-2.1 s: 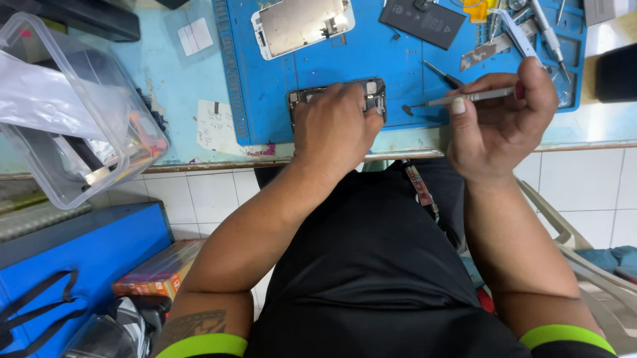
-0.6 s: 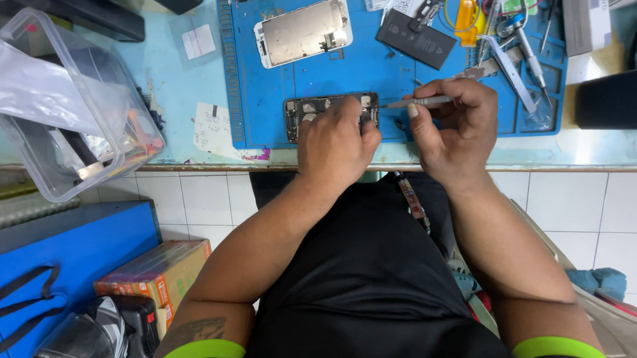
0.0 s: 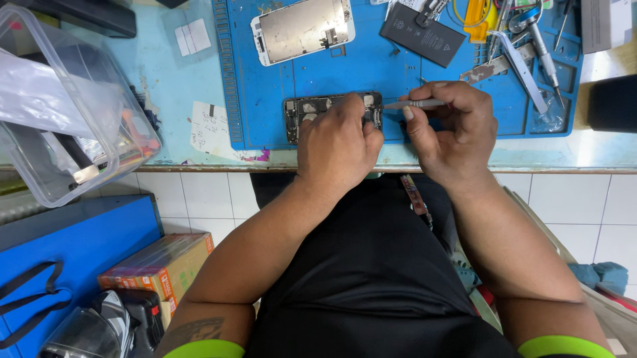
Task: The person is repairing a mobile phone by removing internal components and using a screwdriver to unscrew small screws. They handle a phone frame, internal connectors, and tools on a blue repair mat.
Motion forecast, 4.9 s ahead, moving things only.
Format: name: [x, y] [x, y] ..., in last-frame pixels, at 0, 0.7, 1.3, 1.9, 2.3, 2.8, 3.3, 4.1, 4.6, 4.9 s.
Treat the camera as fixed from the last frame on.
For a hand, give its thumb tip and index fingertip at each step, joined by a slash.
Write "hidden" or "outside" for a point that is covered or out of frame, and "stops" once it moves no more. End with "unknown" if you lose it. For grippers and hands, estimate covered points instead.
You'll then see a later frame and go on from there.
silver precision screwdriver with red cap: [420, 103] [423, 105] [464, 102] [462, 108] [444, 103] [422, 96] [402, 91] hidden hidden hidden
left hand: [369, 127]/[359, 113] [354, 126]/[348, 110] [344, 111]/[357, 101] [328, 99]/[339, 93] [340, 111]/[347, 107] [346, 111]/[357, 101] [353, 104]/[365, 99] [357, 108]/[363, 100] [359, 112]/[361, 114] [354, 119]/[363, 110]
right hand: [409, 109]/[440, 95] [411, 110]/[443, 96] [457, 101]/[520, 73] [458, 109]/[504, 82] [409, 104]/[403, 98] [390, 110]/[377, 94] [384, 115]/[375, 98] [381, 130]/[382, 116] [384, 136]/[379, 120] [381, 138]/[379, 122]

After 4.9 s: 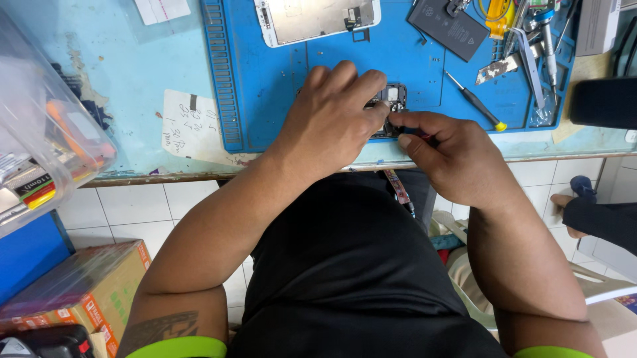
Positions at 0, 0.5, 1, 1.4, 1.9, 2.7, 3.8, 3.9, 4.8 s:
left hand: [372, 119]/[381, 108] [371, 117]/[383, 112] [370, 116]/[384, 114] [372, 118]/[377, 120] [376, 116]/[374, 122] [385, 112]/[388, 104] [382, 114]/[387, 104] [384, 115]/[389, 103] [381, 118]/[390, 98]
right hand: [402, 141]/[395, 122] [408, 116]/[418, 106] [407, 99]/[421, 102] [405, 96]/[421, 99] [409, 96]/[422, 102] [406, 110]/[415, 110] [424, 95]/[433, 94] [422, 100]/[425, 93] [416, 122]/[424, 117]

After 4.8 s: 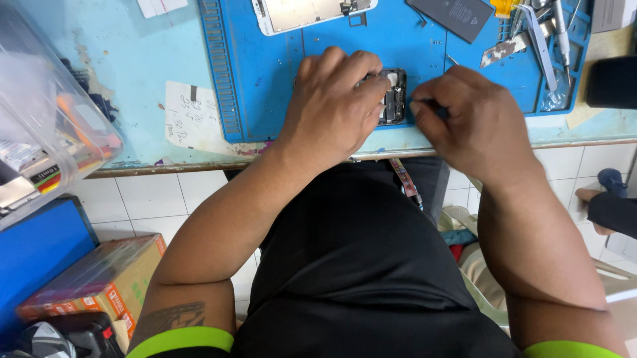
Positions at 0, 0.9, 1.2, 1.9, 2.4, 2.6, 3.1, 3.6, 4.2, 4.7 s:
silver precision screwdriver with red cap: hidden hidden hidden hidden hidden hidden [523, 121] [510, 109] [470, 95] [475, 88]
left hand: [379, 105]/[388, 83] [386, 113]/[386, 91] [385, 109]/[387, 97] [385, 112]/[391, 83] [388, 115]/[391, 83] [386, 113]/[390, 81] [387, 116]/[388, 84] [387, 114]/[388, 84] [388, 115]/[384, 84] [387, 114]/[382, 87]
right hand: [416, 107]/[423, 102] [399, 119]/[400, 102] [401, 119]/[401, 103] [399, 118]/[401, 102] [400, 120]/[405, 104] [498, 114]/[491, 106] [504, 125]/[587, 104] [468, 110]/[565, 96] [443, 99]/[505, 92] [451, 95]/[518, 82]

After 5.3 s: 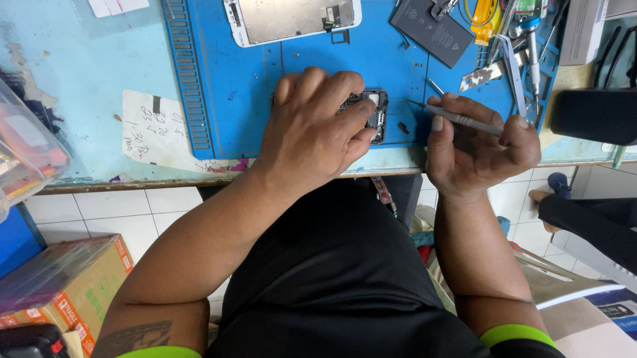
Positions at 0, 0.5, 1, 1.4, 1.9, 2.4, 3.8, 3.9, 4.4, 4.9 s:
silver precision screwdriver with red cap: [462, 119] [461, 121] [430, 135] [430, 129] [423, 130] [393, 112] [416, 123] [408, 126] [417, 121] [409, 121]
right hand: [439, 121]/[506, 124] [440, 123]/[507, 124] [406, 135]/[479, 138] [406, 131]/[471, 133] [400, 131]/[461, 132] [396, 108]/[417, 96] [394, 120]/[399, 105] [398, 126]/[394, 110] [395, 121]/[409, 103] [404, 128]/[400, 101]

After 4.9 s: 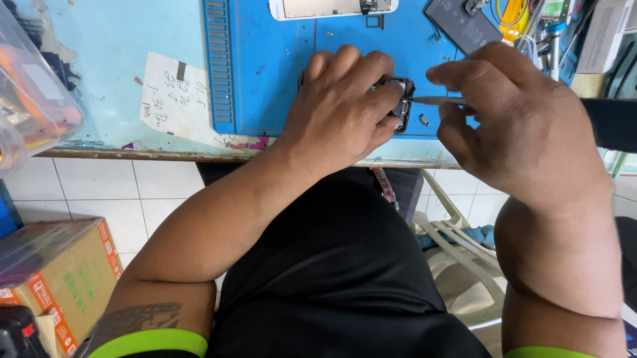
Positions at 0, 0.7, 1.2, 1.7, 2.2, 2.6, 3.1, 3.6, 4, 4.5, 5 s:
silver precision screwdriver with red cap: [446, 100] [444, 102] [452, 104] [450, 102] [480, 119] [506, 152] [544, 143] [327, 112] [325, 116] [317, 115] [322, 117]
opened phone frame: [357, 102] [357, 103] [359, 103] [357, 104] [358, 106] [358, 111] [396, 110] hidden hidden hidden hidden
left hand: [395, 124]/[392, 99] [395, 124]/[391, 97] [396, 123]/[393, 98] [395, 124]/[391, 99] [393, 125]/[394, 95] [390, 129]/[390, 100] [424, 132]/[436, 108] [438, 116]/[421, 103] [436, 111]/[419, 97] [440, 108]/[419, 87] [443, 109]/[420, 97]
right hand: [438, 108]/[440, 78] [431, 106]/[435, 77] [422, 104]/[442, 75] [426, 108]/[438, 72] [477, 127]/[517, 102] [499, 158]/[553, 136] [530, 154]/[543, 141] [313, 115]/[342, 95] [325, 122]/[344, 102] [319, 120]/[333, 100] [324, 124]/[340, 106]

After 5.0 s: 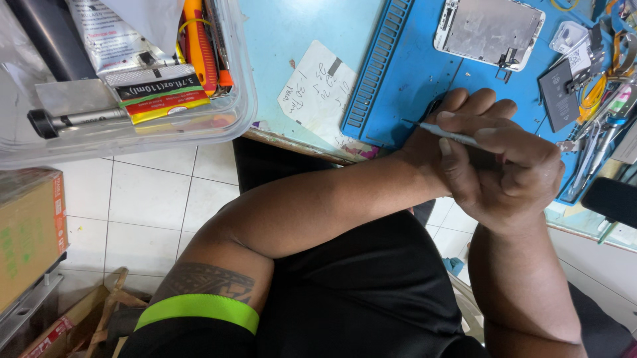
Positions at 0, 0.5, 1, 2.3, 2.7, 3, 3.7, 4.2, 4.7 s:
silver precision screwdriver with red cap: [456, 136] [565, 208] [526, 201] [516, 202] [518, 203] [518, 203] [521, 185] [515, 182] [525, 188]
left hand: [516, 153]/[497, 137] [465, 158]/[481, 131] [471, 162]/[494, 134] [466, 163]/[483, 136] stops
right hand: [446, 142]/[492, 133] [547, 207]/outside [504, 194]/[597, 211] [495, 197]/[585, 217] [495, 198]/[587, 219] [496, 198]/[586, 218] [502, 182]/[541, 175] [514, 179]/[536, 159] [516, 189]/[535, 169]

